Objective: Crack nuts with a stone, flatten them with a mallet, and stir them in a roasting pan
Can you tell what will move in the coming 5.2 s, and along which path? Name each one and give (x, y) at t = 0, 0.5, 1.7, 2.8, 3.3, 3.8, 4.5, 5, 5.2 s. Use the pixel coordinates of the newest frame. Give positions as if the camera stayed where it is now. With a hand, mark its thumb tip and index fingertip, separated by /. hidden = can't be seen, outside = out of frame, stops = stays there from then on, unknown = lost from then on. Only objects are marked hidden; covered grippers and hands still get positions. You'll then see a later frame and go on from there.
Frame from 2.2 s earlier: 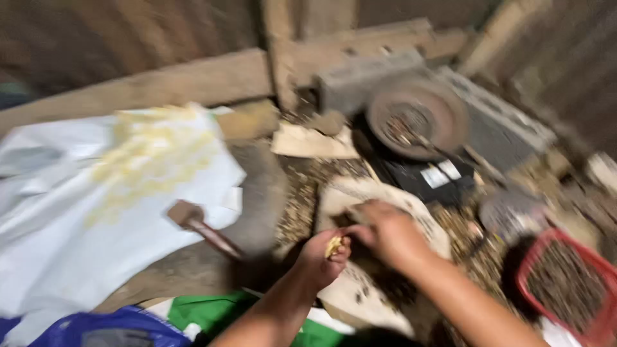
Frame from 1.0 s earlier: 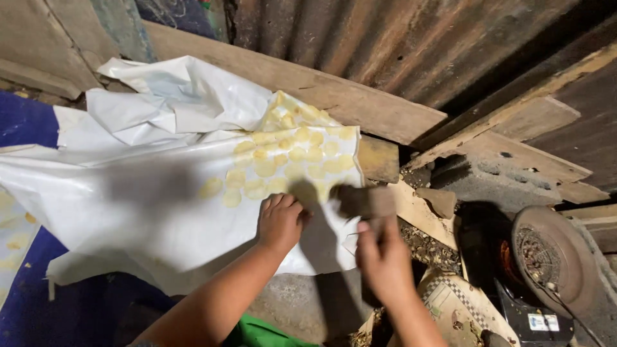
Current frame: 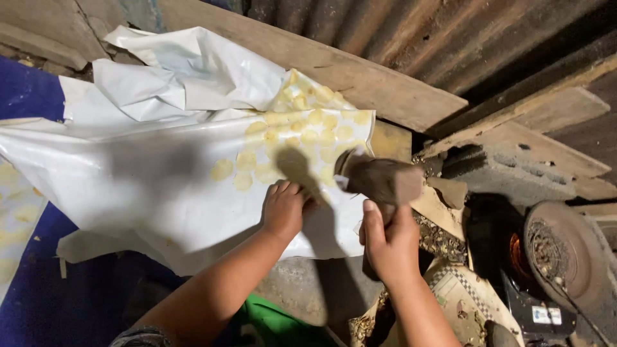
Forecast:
mallet with wooden handle: (384, 193) (350, 190) (317, 197) (311, 186) (319, 177) (295, 187) (284, 190) (293, 180) (314, 167)
left hand: (307, 200)/(304, 201) (293, 206)/(292, 192) (280, 205)/(279, 199) (264, 207)/(266, 200) (275, 206)/(272, 198) (255, 202)/(255, 199) (242, 209)/(243, 202) (246, 206)/(241, 201) (261, 205)/(254, 199)
right hand: (368, 204)/(371, 224) (338, 203)/(358, 198) (310, 209)/(331, 200) (306, 198)/(323, 195) (311, 189)/(327, 196) (292, 200)/(308, 202) (281, 206)/(301, 200) (288, 195)/(304, 204) (302, 194)/(307, 192)

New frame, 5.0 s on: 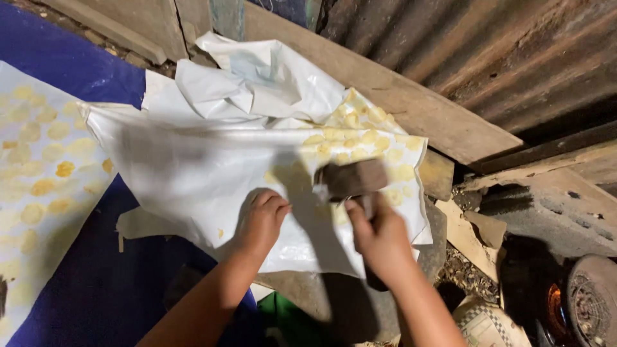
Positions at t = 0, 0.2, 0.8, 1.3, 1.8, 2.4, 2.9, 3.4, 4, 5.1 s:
mallet with wooden handle: (358, 193) (394, 183) (386, 180) (317, 204) (317, 194) (297, 189) (330, 235) (365, 250) (396, 242) (396, 242)
wire strainer ladle: (594, 318) (594, 318) (594, 318) (594, 318) (594, 318) (594, 318) (594, 318) (594, 318) (594, 318) outside
white plastic sheet with flattened chips: (260, 191) (260, 191) (260, 191) (260, 191) (260, 191) (278, 184) (277, 182) (284, 173) (352, 158) (548, 264)
left hand: (290, 210)/(286, 205) (302, 212)/(296, 204) (302, 210)/(301, 193) (254, 221)/(261, 205) (268, 210)/(273, 191) (256, 204)/(262, 187) (251, 208)/(256, 188) (267, 167)/(259, 145) (265, 148)/(259, 136) unknown
right hand: (346, 206)/(356, 217) (367, 207)/(372, 206) (363, 195)/(359, 240) (314, 221)/(325, 223) (314, 211)/(324, 212) (297, 204)/(310, 206) (327, 247)/(342, 240) (359, 266)/(372, 264) (440, 302)/(444, 294) outside

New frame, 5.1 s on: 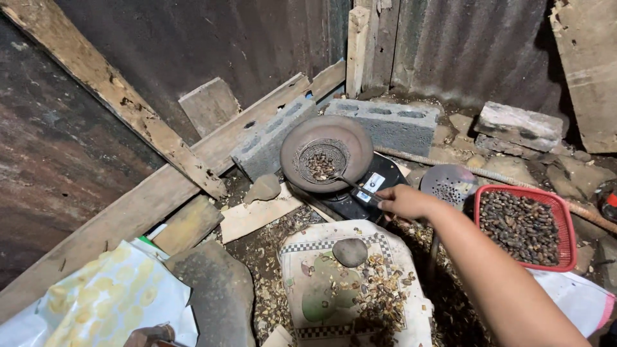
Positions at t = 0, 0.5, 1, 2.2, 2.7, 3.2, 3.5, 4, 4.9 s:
wire strainer ladle: (339, 177) (344, 184) (339, 179) (292, 168) (286, 174) (323, 180) stops
perforated metal skimmer: (447, 189) (447, 189) (446, 190) (330, 161) (348, 138) (341, 147) (340, 131) (324, 144) (337, 145)
right hand: (382, 205)/(379, 200) (385, 199)/(388, 215) (432, 263)/(440, 255) (371, 187)/(364, 185) (385, 181)/(383, 172) (384, 190)/(381, 182) (390, 186)/(382, 170) (365, 176)/(367, 172) (402, 254)/(400, 255)

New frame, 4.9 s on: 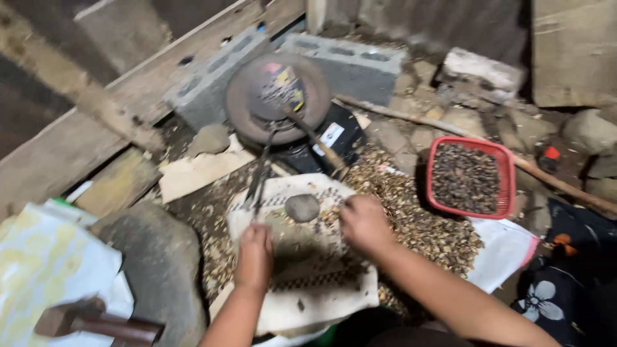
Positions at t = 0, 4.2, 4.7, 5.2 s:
perforated metal skimmer: (278, 94) (497, 200) (500, 201) (495, 194)
right hand: (347, 214)/(346, 215) (479, 264)/(471, 259) (482, 267)/(475, 258) (491, 263)/(485, 260)

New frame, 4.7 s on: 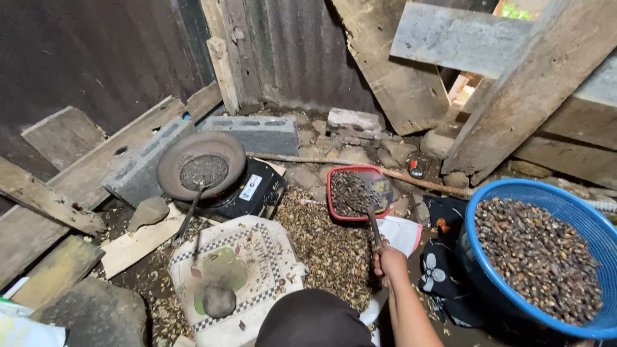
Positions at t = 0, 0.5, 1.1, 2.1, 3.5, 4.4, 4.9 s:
round grey stone: (219, 301) (219, 301) (219, 301) (219, 301) hidden (235, 287) (256, 276)
wire strainer ladle: (200, 191) (200, 191) (190, 189) (169, 163) (202, 181) (220, 167) (215, 165)
perforated metal skimmer: (368, 195) (368, 192) (333, 169) (221, 150) (336, 143) (342, 160) (342, 160)
right hand: (378, 248)/(375, 244) (388, 245)/(384, 245) (376, 216)/(373, 219) (253, 178)/(255, 180) (338, 210)/(340, 207) (255, 180)/(255, 183) (255, 177)/(254, 178)

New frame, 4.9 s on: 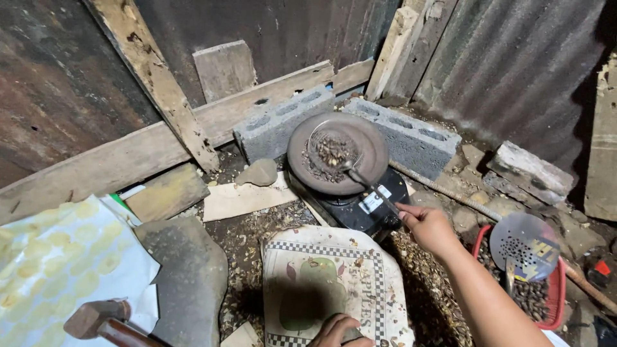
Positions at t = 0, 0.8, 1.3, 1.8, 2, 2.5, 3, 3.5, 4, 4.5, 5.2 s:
round grey stone: (351, 337) (345, 329) (345, 329) (345, 329) (351, 331) (375, 302) (362, 302) (336, 293) (326, 292) (327, 297) (311, 336)
left hand: outside/(364, 338) (282, 264)/(282, 245) (273, 263)/(274, 246) (288, 219)/(312, 217) (318, 254)/(319, 256) (322, 301)/(324, 293) (329, 301)/(325, 292) (314, 299)/(316, 292) (317, 303)/(313, 291) (307, 304)/(312, 290) (292, 296)/(301, 279)
right hand: (402, 216)/(395, 213) (371, 166)/(375, 168) (323, 150)/(330, 146) (331, 198)/(323, 193) (349, 317)/(340, 288) (367, 300)/(374, 277) (363, 313)/(366, 285) (336, 304)/(337, 278) (330, 306)/(328, 278) (330, 309)/(330, 285) outside/(302, 331)

